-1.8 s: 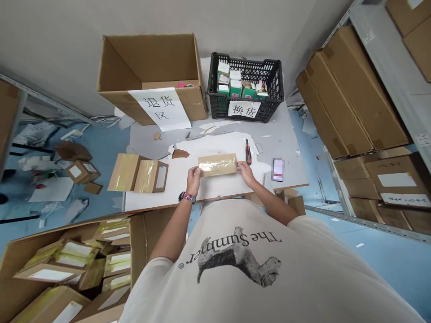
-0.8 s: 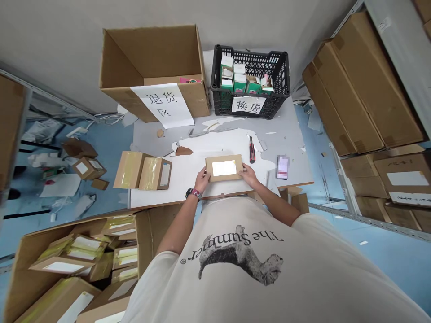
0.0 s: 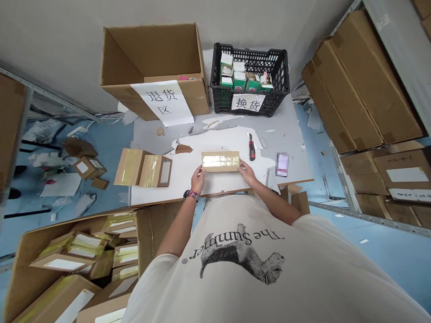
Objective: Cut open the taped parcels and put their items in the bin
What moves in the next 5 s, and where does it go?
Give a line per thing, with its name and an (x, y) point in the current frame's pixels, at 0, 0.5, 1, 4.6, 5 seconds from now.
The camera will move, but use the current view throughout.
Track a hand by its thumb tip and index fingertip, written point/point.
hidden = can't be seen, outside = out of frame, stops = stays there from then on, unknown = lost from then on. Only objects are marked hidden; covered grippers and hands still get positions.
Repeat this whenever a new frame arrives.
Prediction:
left hand: (205, 169)/(203, 164) (211, 170)/(209, 160) (208, 174)/(206, 173) (209, 175)/(197, 159) (211, 179)/(205, 162)
right hand: (236, 166)/(236, 160) (237, 170)/(236, 166) (239, 168)/(238, 159) (247, 136)/(246, 134) (247, 155)/(252, 151)

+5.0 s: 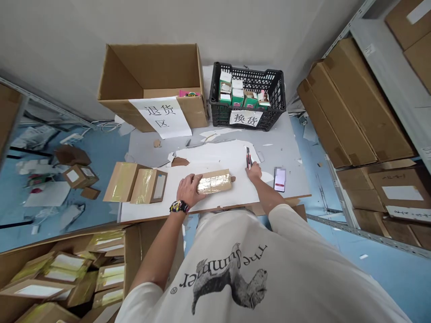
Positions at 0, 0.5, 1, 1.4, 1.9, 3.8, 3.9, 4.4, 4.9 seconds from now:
red and black utility knife: (249, 160) (246, 163) (239, 165) (236, 170) (230, 171) (230, 169) (230, 169) (225, 167) (224, 169)
left hand: (208, 194)/(203, 177) (201, 193)/(200, 174) (195, 183)/(209, 171) (204, 179)/(205, 165) unknown
right hand: (246, 168)/(250, 164) (242, 168)/(244, 170) (234, 169)/(240, 170) (231, 179)/(236, 175) (230, 179)/(229, 171) (229, 175)/(230, 167) (228, 174)/(230, 166) (225, 173)/(225, 165) (224, 175)/(224, 167)

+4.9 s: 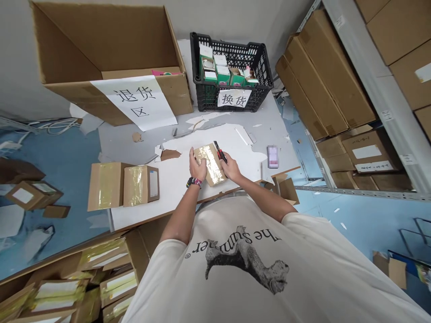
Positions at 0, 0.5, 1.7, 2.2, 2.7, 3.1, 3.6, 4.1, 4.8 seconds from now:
red and black utility knife: (221, 154) (219, 152) (209, 152) (209, 153) (208, 155) (209, 157) (210, 158) (214, 161) (220, 176)
right hand: (222, 161)/(220, 153) (220, 157)/(218, 150) (212, 160)/(210, 147) (211, 163)/(209, 148) (204, 162)/(208, 148) (208, 160)/(209, 151) (206, 161)/(209, 156) (211, 170)/(212, 163) (221, 183)/(219, 179)

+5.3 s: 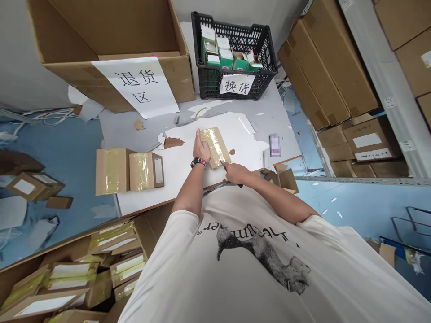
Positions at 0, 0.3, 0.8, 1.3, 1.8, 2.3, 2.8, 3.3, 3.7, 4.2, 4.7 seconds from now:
small taped cardboard parcel: (215, 148) (214, 148) (215, 147) (215, 149) (214, 149) (206, 153) (208, 150) (207, 150) stops
red and black utility knife: (226, 166) (228, 168) (229, 169) (233, 160) (236, 155) (236, 154) (243, 146) (240, 149) (239, 150) stops
left hand: (206, 139)/(198, 129) (206, 138)/(197, 127) (206, 138)/(196, 127) (212, 143)/(200, 129) (209, 143)/(196, 131) (218, 159)/(213, 145) (226, 160)/(222, 146) (224, 159)/(221, 150) (225, 160)/(222, 152) stops
right hand: (230, 175)/(224, 169) (231, 179)/(225, 170) (232, 180)/(228, 171) (236, 166)/(231, 155) (238, 162)/(234, 151) (240, 160)/(234, 149) (244, 152)/(241, 141) (242, 155)/(236, 145) (241, 156)/(235, 145) (245, 157)/(236, 148) (244, 157)/(235, 149)

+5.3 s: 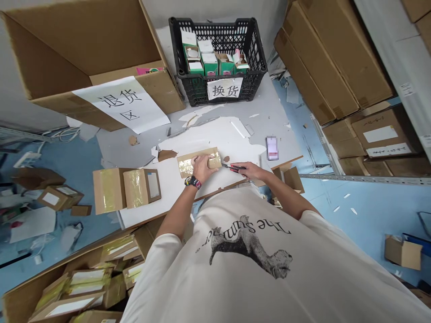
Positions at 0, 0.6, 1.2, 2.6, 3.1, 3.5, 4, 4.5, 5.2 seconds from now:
small taped cardboard parcel: (199, 162) (200, 161) (200, 161) (201, 162) (205, 160) (210, 159) (213, 158) stops
red and black utility knife: (235, 168) (237, 159) (236, 162) (194, 157) (190, 163) (188, 167) (185, 171) stops
left hand: (218, 168)/(215, 158) (210, 160)/(211, 149) (213, 157)/(214, 147) (193, 156)/(198, 160) unknown
right hand: (240, 173)/(231, 166) (240, 162)/(235, 157) (239, 165)/(232, 157) (205, 168)/(200, 156) (217, 166)/(211, 159) (204, 168)/(207, 161) (204, 174)/(204, 164) stops

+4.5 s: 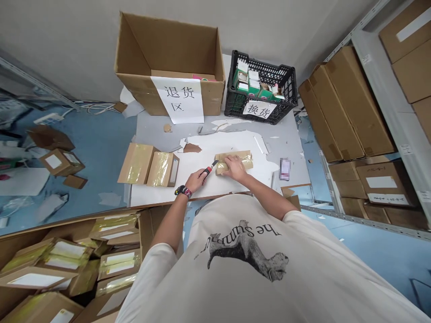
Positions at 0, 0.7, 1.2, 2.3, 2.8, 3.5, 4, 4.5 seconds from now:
red and black utility knife: (207, 170) (206, 169) (207, 172) (195, 174) (202, 178) (207, 176) (208, 175) (209, 172)
left hand: (207, 173)/(209, 174) (206, 170)/(206, 172) (210, 173)/(206, 178) (197, 177)/(196, 172) (203, 182)/(203, 174) (207, 179)/(207, 171) stops
right hand: (222, 174)/(222, 165) (222, 171)/(223, 165) (224, 169)/(224, 168) (224, 169)/(220, 159) (221, 165)/(217, 154) stops

